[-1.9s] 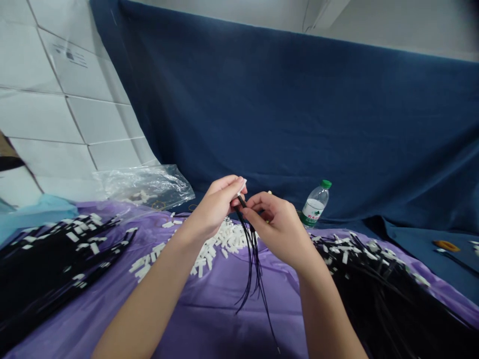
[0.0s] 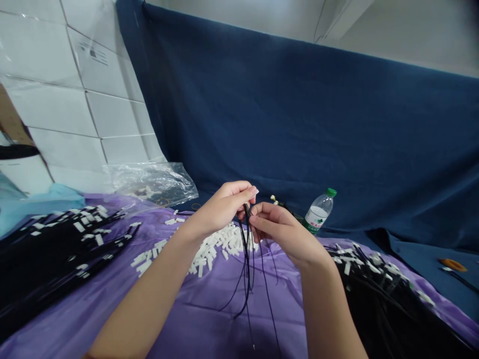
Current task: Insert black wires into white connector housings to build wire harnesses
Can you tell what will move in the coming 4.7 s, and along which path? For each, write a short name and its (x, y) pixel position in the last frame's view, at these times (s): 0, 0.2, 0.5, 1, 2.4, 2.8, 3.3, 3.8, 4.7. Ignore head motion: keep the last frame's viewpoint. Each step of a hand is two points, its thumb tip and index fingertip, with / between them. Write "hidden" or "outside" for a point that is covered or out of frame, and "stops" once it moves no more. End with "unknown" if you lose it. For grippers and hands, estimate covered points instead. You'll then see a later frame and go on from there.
black wire bundle with white connector: (248, 249) (246, 247) (241, 246) (243, 245) (247, 248) (246, 246) (248, 240) (251, 238) (253, 238)
white connector housing: (255, 190) (252, 187) (245, 183) (246, 184) (251, 187) (250, 185) (252, 182) stops
left hand: (259, 188)/(252, 204) (255, 184)/(249, 200) (250, 181)/(243, 195) (251, 182)/(245, 196) (255, 185)/(249, 200) (254, 182)/(249, 197) (254, 176)/(254, 190) (258, 179)/(258, 190) (259, 180)/(260, 186)
right hand: (249, 219)/(253, 220) (254, 218)/(255, 211) (269, 221)/(263, 223) (292, 250)/(289, 235) outside/(464, 249) (314, 195)/(310, 201) (267, 196)/(266, 207) stops

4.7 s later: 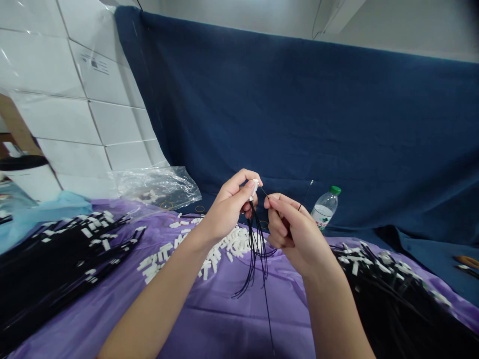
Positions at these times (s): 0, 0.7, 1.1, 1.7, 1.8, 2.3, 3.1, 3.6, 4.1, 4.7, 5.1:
black wire bundle with white connector: (255, 241) (253, 240) (254, 241) (254, 244) (250, 242) (244, 242) (249, 253) (249, 252) (246, 253) (244, 255) (249, 257)
white connector housing: (255, 185) (257, 185) (264, 191) (260, 186) (252, 182) (247, 184) (261, 194) (260, 193) (261, 195) stops
left hand: (259, 181)/(261, 187) (260, 184)/(263, 190) (267, 191)/(270, 200) (262, 184)/(263, 192) (255, 179)/(255, 186) (251, 179)/(251, 186) (265, 191)/(265, 199) (264, 189)/(263, 199) (264, 194)/(257, 203) (265, 196)/(259, 207) (266, 192)/(264, 206)
right hand: (269, 196)/(268, 208) (273, 197)/(271, 209) (270, 196)/(266, 208) (291, 187)/(270, 201) (309, 183)/(281, 195) (470, 178)/(408, 213) (275, 205)/(280, 232) (275, 205)/(276, 229) (270, 212)/(272, 225) (273, 209)/(274, 218) (274, 204)/(267, 197)

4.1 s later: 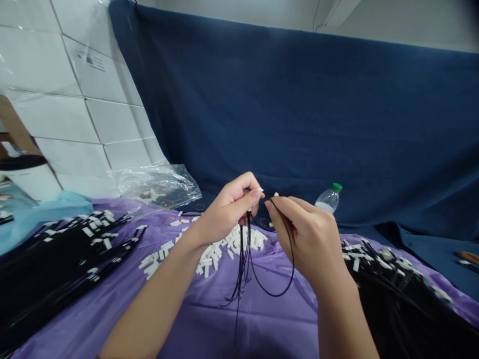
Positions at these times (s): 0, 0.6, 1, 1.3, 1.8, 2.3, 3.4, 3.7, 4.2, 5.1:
black wire bundle with white connector: (246, 251) (245, 254) (249, 255) (258, 255) (265, 248) (261, 249) (239, 246) (234, 242) (238, 239) (250, 239)
white connector housing: (260, 192) (262, 195) (262, 195) (266, 191) (245, 179) (241, 179) (234, 174) (215, 165) (220, 169) (243, 177)
left hand: (264, 191)/(257, 201) (265, 194)/(259, 204) (267, 189)/(265, 203) (265, 190)/(268, 203) (248, 179)/(251, 186) (246, 179)/(248, 186) (238, 176)/(238, 183) (219, 164)/(222, 171) (224, 168)/(226, 174) (244, 178)/(247, 185)
right hand: (270, 210)/(273, 223) (273, 207)/(274, 216) (274, 201)/(267, 195) (277, 198)/(271, 186) (304, 198)/(311, 181) (265, 214)/(263, 219) (260, 208)/(259, 206) (258, 225)/(254, 225) (271, 236)/(273, 223) (314, 214)/(301, 209)

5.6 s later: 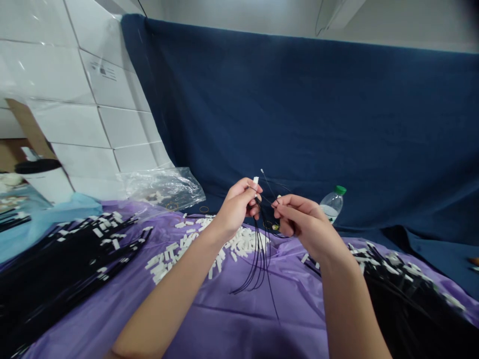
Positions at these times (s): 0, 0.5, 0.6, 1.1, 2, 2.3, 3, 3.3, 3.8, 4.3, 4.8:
white connector housing: (255, 182) (255, 180) (255, 180) (255, 179) (253, 178) (253, 178) (255, 180) (255, 182) (261, 183) (266, 187) (269, 193)
left hand: (259, 185)/(260, 192) (259, 183)/(261, 189) (260, 183)/(261, 189) (258, 182)/(260, 189) (258, 180)/(260, 188) (258, 180)/(259, 188) (257, 185)/(255, 193) (256, 184)/(252, 196) (263, 184)/(261, 196) (267, 189)/(266, 199) (272, 195)/(269, 207)
right hand: (277, 206)/(274, 208) (278, 199)/(282, 213) (279, 199)/(284, 214) (275, 202)/(275, 214) (277, 201)/(277, 211) (278, 201)/(277, 211) (286, 204)/(283, 211) (287, 204)/(282, 209) (282, 201)/(281, 210) (279, 200)/(278, 209) (271, 202)/(276, 217)

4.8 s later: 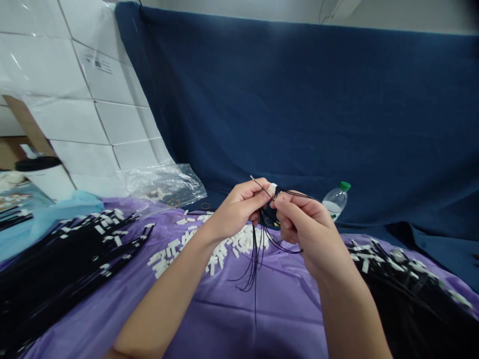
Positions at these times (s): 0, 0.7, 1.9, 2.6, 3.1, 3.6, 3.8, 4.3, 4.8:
black wire bundle with white connector: (258, 243) (256, 242) (248, 235) (256, 237) (255, 240) (257, 243) (259, 245) (266, 245) (264, 247)
white connector housing: (272, 188) (258, 176) (239, 171) (262, 183) (263, 183) (272, 185) (275, 186) stops
left hand: (275, 191)/(271, 203) (262, 178)/(261, 188) (244, 172)/(245, 180) (266, 184)/(264, 197) (269, 183)/(267, 198) (276, 185)/(275, 199) (278, 187)/(276, 201) (280, 186)/(276, 204) (283, 191)/(277, 207)
right hand: (274, 198)/(279, 214) (291, 197)/(286, 203) (466, 219)/(458, 230) (283, 197)/(277, 197) (284, 199)/(278, 199) (284, 196)/(281, 213) (289, 196)/(290, 213) (289, 192)/(280, 206) (286, 192)/(283, 208)

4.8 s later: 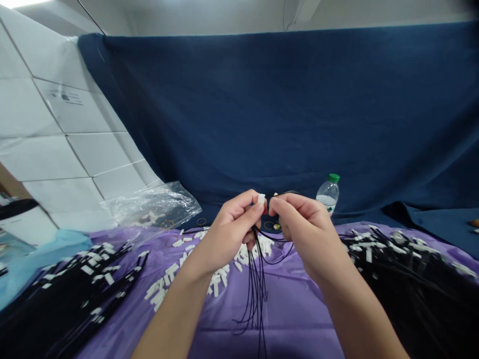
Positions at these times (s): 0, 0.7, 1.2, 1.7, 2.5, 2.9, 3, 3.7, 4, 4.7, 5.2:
black wire bundle with white connector: (256, 265) (248, 264) (249, 259) (243, 258) (231, 260) (232, 260) (233, 258) (236, 258) (237, 258) stops
white connector housing: (261, 199) (235, 187) (229, 185) (233, 187) (241, 190) (246, 192) (244, 192) (241, 192) (242, 189) (243, 187) (250, 190)
left hand: (267, 201)/(265, 217) (241, 188)/(244, 198) (232, 187)/(237, 195) (237, 191)/(239, 198) (243, 191)/(243, 204) (249, 195)/(249, 205) (247, 195)/(248, 205) (245, 192)/(245, 204) (248, 190)/(251, 199) (249, 189)/(255, 195) (253, 191)/(257, 199)
right hand: (271, 201)/(271, 218) (282, 207)/(281, 196) (254, 231)/(251, 240) (260, 211)/(259, 215) (344, 168)/(317, 190) (294, 194)/(289, 203) (273, 202)/(276, 211) (274, 201)/(279, 217) (274, 200)/(279, 214) (275, 199)/(278, 213) (281, 190)/(285, 212)

